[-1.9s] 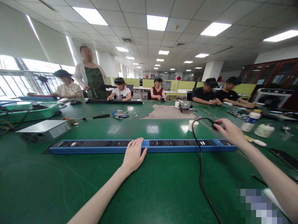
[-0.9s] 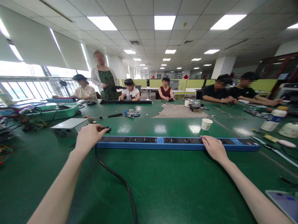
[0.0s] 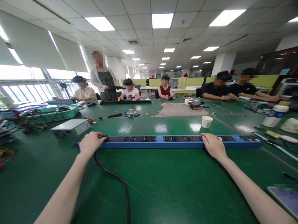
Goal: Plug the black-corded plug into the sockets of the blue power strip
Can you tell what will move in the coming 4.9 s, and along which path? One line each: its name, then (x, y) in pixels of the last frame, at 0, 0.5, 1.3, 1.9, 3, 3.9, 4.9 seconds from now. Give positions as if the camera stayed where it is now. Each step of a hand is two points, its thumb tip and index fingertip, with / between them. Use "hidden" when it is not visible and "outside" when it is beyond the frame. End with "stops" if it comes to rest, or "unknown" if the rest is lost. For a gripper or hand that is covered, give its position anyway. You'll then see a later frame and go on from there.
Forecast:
black plug with cord: (103, 137) (103, 137) (114, 135) (118, 140) (87, 116) (110, 132) (113, 134)
left hand: (107, 137)/(103, 137) (107, 137)/(103, 137) (114, 136)/(119, 133) (124, 141)/(123, 140) (95, 114)/(90, 111) (114, 129)/(112, 129) (116, 134)/(113, 134)

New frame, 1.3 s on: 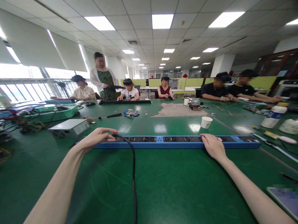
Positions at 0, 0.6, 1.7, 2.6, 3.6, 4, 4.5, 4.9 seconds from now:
black plug with cord: (113, 135) (118, 140) (87, 116) (109, 132) (112, 134) (111, 134) (110, 129) (117, 133)
left hand: (114, 137)/(119, 133) (124, 142)/(123, 141) (95, 114)/(90, 111) (113, 130)/(112, 129) (116, 135)/(112, 134) (115, 134)/(111, 134) (113, 128)/(110, 127) (120, 132)/(117, 132)

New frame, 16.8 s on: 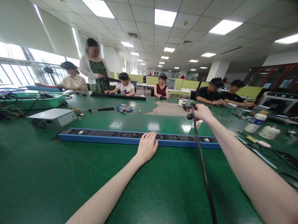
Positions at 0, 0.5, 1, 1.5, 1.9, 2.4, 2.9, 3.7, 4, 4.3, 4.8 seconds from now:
black plug with cord: (191, 115) (186, 133) (185, 134) (184, 135) (184, 133) (188, 128) (205, 135) (203, 137) (200, 135) (202, 136) (199, 137)
right hand: (188, 111)/(191, 113) (184, 128)/(186, 130) (183, 129)/(184, 130) (181, 130)/(182, 130) (182, 132)/(186, 134) (187, 126)/(190, 128) (205, 132)/(203, 131) (202, 133)/(200, 138) (202, 135)/(197, 133) (202, 137)/(200, 134) (199, 138)/(198, 136)

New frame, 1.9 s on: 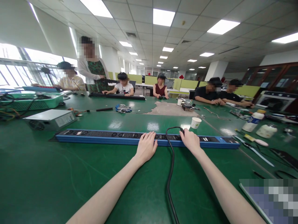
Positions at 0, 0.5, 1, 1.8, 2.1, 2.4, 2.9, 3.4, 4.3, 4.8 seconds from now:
black plug with cord: (183, 133) (186, 128) (203, 134) (202, 137) (198, 134) (200, 135) (197, 136) (197, 138) (218, 137) (217, 138)
right hand: (181, 132)/(185, 133) (186, 125)/(189, 128) (203, 131)/(202, 131) (201, 133)/(198, 137) (200, 135)/(196, 132) (201, 136)/(198, 134) (198, 137)/(197, 135) (198, 135)/(197, 134) (218, 137)/(218, 136) (217, 137)/(217, 136)

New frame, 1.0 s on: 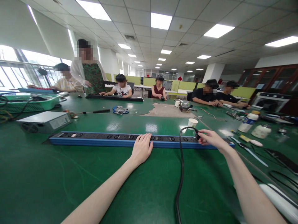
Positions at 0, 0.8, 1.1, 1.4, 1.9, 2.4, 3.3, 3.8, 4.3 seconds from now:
black plug with cord: (198, 136) (196, 138) (193, 135) (195, 137) (192, 138) (192, 139) (213, 138) (211, 139) hidden
right hand: (198, 133)/(197, 132) (195, 134)/(193, 138) (195, 136)/(191, 133) (196, 138)/(194, 135) (193, 139)/(192, 136) (193, 136)/(192, 135) (213, 138)/(213, 137) (212, 138)/(212, 137) unknown

